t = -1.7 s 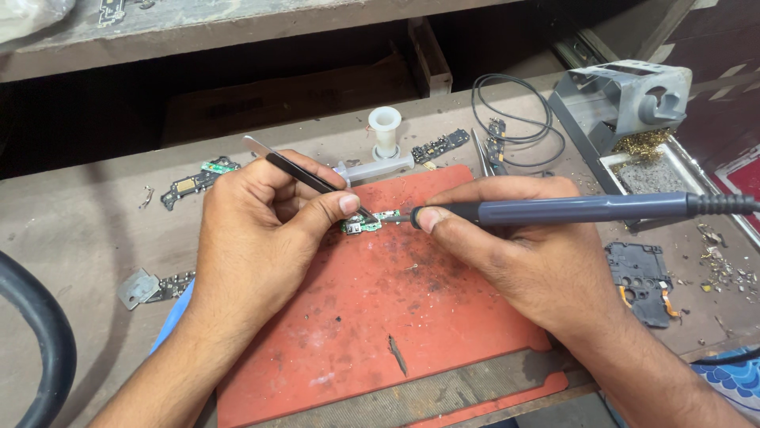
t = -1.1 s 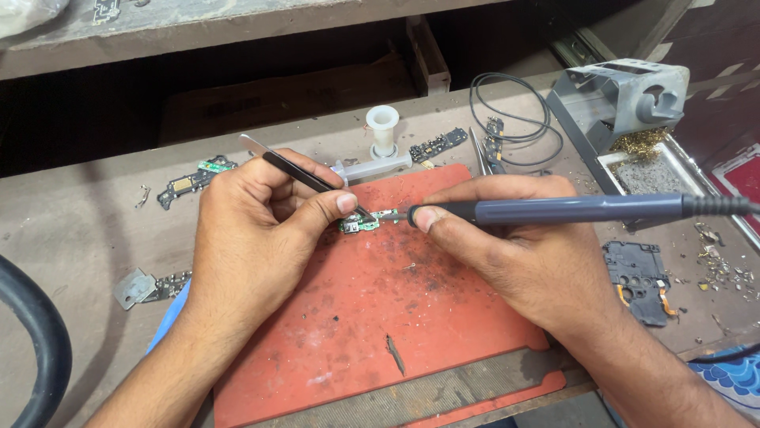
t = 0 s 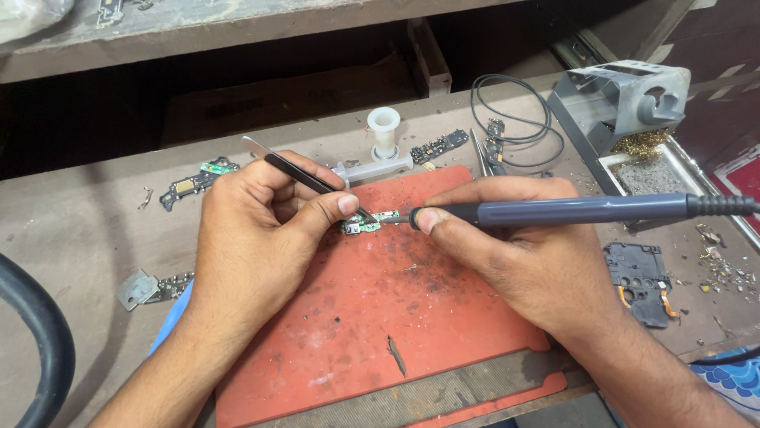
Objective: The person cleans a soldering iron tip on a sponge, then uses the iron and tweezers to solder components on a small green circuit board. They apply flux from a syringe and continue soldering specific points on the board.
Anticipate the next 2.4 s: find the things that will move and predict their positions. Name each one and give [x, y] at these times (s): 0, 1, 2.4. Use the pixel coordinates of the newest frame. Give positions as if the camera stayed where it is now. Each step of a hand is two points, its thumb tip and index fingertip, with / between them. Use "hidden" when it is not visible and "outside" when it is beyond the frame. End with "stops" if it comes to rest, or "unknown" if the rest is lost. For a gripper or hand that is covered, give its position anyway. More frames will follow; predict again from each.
blue-grey soldering iron: [551, 210] [537, 223] [539, 221]
right hand: [430, 222]/[431, 212] [419, 233]/[417, 222] [419, 232]/[417, 223]

